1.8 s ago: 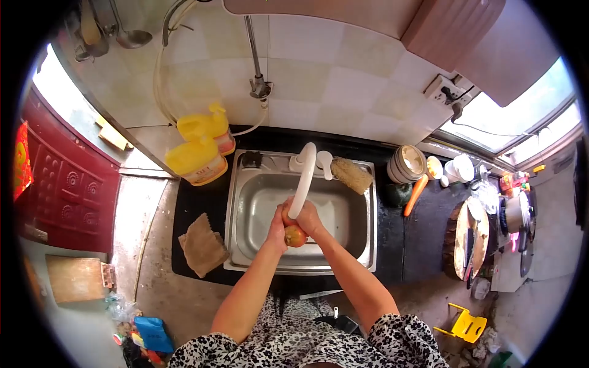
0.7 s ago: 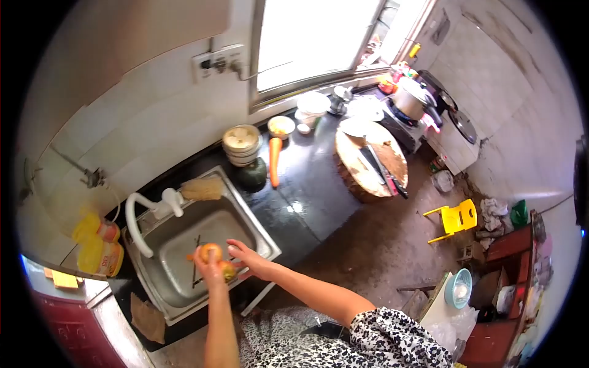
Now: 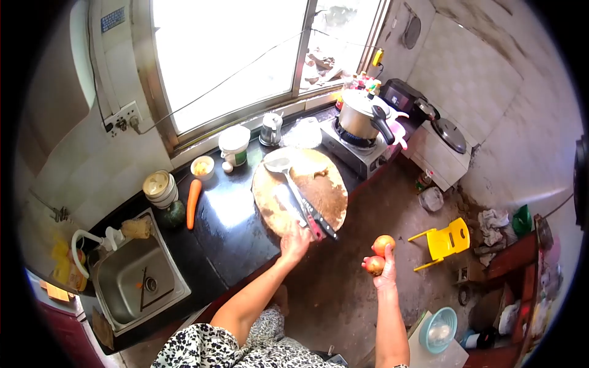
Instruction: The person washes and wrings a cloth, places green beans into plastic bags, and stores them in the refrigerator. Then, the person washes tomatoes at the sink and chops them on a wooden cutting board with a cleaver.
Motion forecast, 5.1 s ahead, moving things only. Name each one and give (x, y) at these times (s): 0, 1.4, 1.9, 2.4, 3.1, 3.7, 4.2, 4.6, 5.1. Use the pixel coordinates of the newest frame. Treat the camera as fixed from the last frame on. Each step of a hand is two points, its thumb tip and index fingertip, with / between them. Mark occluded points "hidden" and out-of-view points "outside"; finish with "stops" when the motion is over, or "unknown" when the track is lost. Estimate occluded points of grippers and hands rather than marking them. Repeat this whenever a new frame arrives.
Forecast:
orange-red tomato: (383, 246) (306, 175) (302, 176) (307, 185) (310, 197) (307, 196) (310, 194) (317, 194) (318, 196)
red tomato: (374, 265) hidden (310, 165) stops
cleaver: (296, 208) (295, 203) (291, 205) (291, 205) (314, 201) (310, 196) (305, 199) (310, 198) (324, 195)
left hand: (309, 229)/(298, 219) (317, 221)/(301, 215) (309, 226)/(298, 221) (309, 224)/(299, 230) (329, 228)/(324, 229) (322, 224)/(318, 224) (316, 223)/(311, 222) (323, 219)/(317, 221) (338, 218)/(332, 219)
right hand: (390, 244)/(381, 243) (314, 180)/(309, 162) (317, 170)/(311, 154) (314, 190)/(301, 177) (316, 202)/(308, 187) (314, 198)/(305, 186) (311, 199)/(305, 185) (325, 200)/(322, 185) (327, 200)/(324, 185)

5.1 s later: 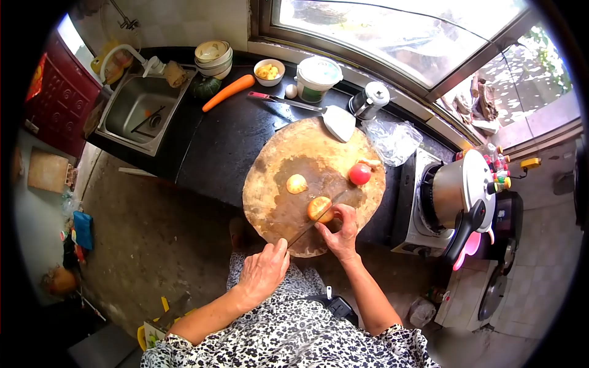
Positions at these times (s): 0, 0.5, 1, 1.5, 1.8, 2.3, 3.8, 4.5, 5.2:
orange-red tomato: (320, 209) (326, 214) (334, 220) stops
red tomato: (360, 174) (360, 174) (362, 173) (317, 195) (281, 206) (281, 204) (292, 212) hidden hidden
cleaver: (316, 219) (317, 202) (284, 203) (282, 201) (255, 206) (262, 205) (280, 199) (272, 216) (268, 221)
left hand: (288, 256)/(281, 249) (295, 237)/(288, 231) (272, 241)/(263, 238) (271, 241)/(261, 238) (243, 251)/(234, 247) (244, 251)/(237, 249) (253, 234)/(251, 229) (241, 253)/(240, 247) (234, 252)/(235, 246)
right hand: (321, 224)/(334, 209) (327, 228)/(340, 212) (356, 173)/(362, 163) (328, 195)/(324, 180) (271, 216)/(282, 196) (270, 211)/(279, 193) (288, 219)/(297, 199) (276, 213)/(282, 204) (270, 226)/(272, 207)

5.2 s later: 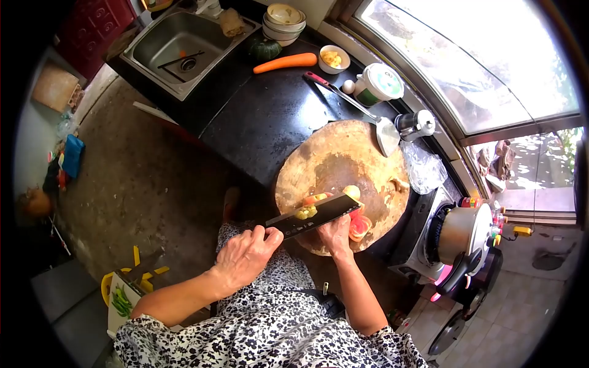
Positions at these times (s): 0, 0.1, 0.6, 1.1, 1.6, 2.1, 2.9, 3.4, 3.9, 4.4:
red tomato: hidden hidden (320, 209) (330, 189) (340, 168) (342, 168) (344, 173) stops
cleaver: (313, 216) (310, 215) (331, 183) (353, 200) (314, 134) (290, 137) (258, 139) (190, 69) (139, 33) (160, 19)
left hand: (264, 239)/(269, 234) (263, 239)/(266, 234) (292, 210)/(287, 204) (296, 219)/(300, 206) (271, 157)/(267, 144) (246, 159)/(242, 146) (211, 159)/(213, 141) (156, 91)/(159, 75) (120, 52)/(120, 44) (135, 38)/(135, 32)
right hand: (304, 219)/(312, 200) (304, 215)/(312, 197) (313, 221)/(331, 202) (358, 220)/(361, 192) (338, 170)/(348, 158) (340, 167)/(344, 160) (307, 170)/(323, 175) (273, 117)/(280, 120) (200, 18)/(201, 18) (144, 21)/(145, 18)

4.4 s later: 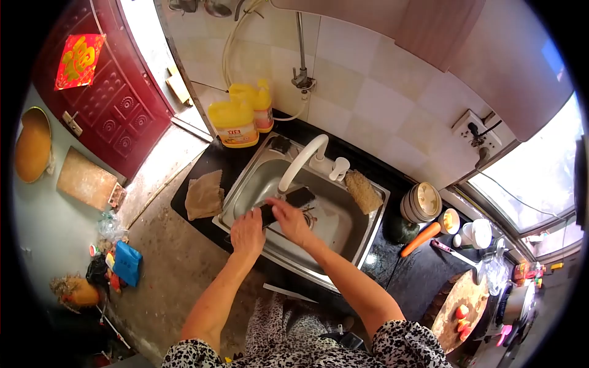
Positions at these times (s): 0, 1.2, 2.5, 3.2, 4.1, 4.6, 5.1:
red tomato: (461, 312) (461, 312) (458, 315) (457, 319) (452, 328) (452, 331) (455, 327)
cleaver: (290, 202) (289, 190) (466, 314) (466, 325) (453, 326) (461, 325) (457, 334)
white faucet handle: (340, 167) (341, 167) (360, 186) stops
left hand: (258, 226)/(256, 218) (286, 189)/(290, 195) (445, 331)/(445, 325) (450, 340)/(451, 336) (437, 343)/(433, 341) (445, 341)/(441, 339) (435, 348)/(435, 348)
right hand: (272, 209)/(267, 200) (329, 194)/(333, 174) (462, 316)/(465, 312) (458, 322)/(463, 318) (451, 332)/(456, 328) (453, 332)/(456, 328) (456, 327)/(460, 326)

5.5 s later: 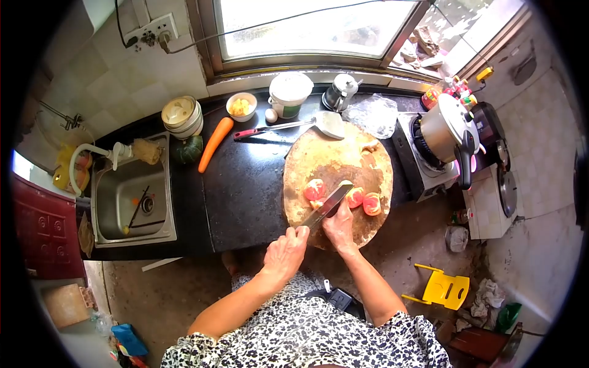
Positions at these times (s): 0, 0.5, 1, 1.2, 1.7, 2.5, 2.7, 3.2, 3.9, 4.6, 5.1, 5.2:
cleaver: (326, 206) (321, 198) (324, 205) (329, 202) (329, 206) (295, 198) (298, 197) (308, 202) (306, 179) (261, 189) (249, 210) (249, 217)
left hand: (299, 238)/(297, 237) (305, 233)/(298, 227) (307, 236)/(300, 231) (310, 236)/(303, 232) (312, 236)/(306, 231) (293, 230)/(287, 234) (293, 228)/(289, 231) (297, 236)/(289, 235) (292, 216)/(285, 211) (256, 223)/(254, 226) (235, 251)/(232, 249) (234, 253)/(231, 249)
right hand: (322, 205)/(333, 197) (324, 216)/(334, 208) (331, 219)/(337, 210) (329, 219)/(337, 210) (331, 221)/(337, 218) (318, 189)/(320, 183) (319, 191)/(322, 186) (319, 187)/(323, 184) (327, 180)/(328, 175) (321, 175)/(326, 173) (330, 170)/(333, 167) (325, 173)/(327, 170)

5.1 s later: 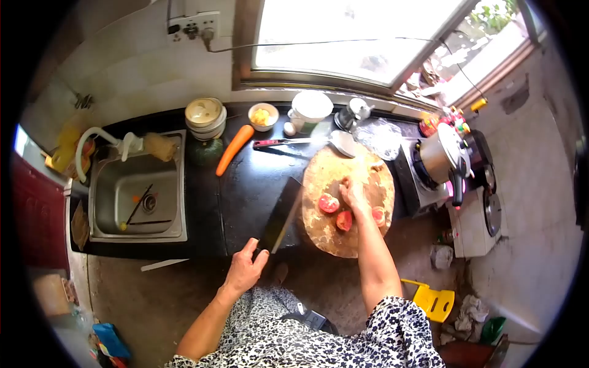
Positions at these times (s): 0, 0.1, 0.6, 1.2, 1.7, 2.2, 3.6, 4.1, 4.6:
red tomato: (344, 221) (344, 221) (344, 221) (344, 221) (344, 221) (344, 221) (353, 212) (347, 226) (345, 230)
cleaver: (281, 214) (280, 221) (242, 240) (291, 218) (277, 202) (323, 243) (332, 209) (346, 218) (346, 219)
left hand: (265, 252)/(260, 250) (264, 254)/(259, 251) (234, 273)/(229, 268) (282, 247)/(278, 247) (270, 237)/(269, 237) (300, 266)/(299, 259) (313, 234)/(309, 227) (323, 246)/(319, 238) (325, 238)/(323, 233)
right hand: (343, 185)/(345, 181) (338, 187)/(340, 184) (298, 163)/(301, 161) (327, 180)/(330, 179) (193, 200)/(191, 175) (360, 205)/(362, 198) (361, 211)/(364, 204) (349, 236)/(355, 223) (349, 234)/(352, 224)

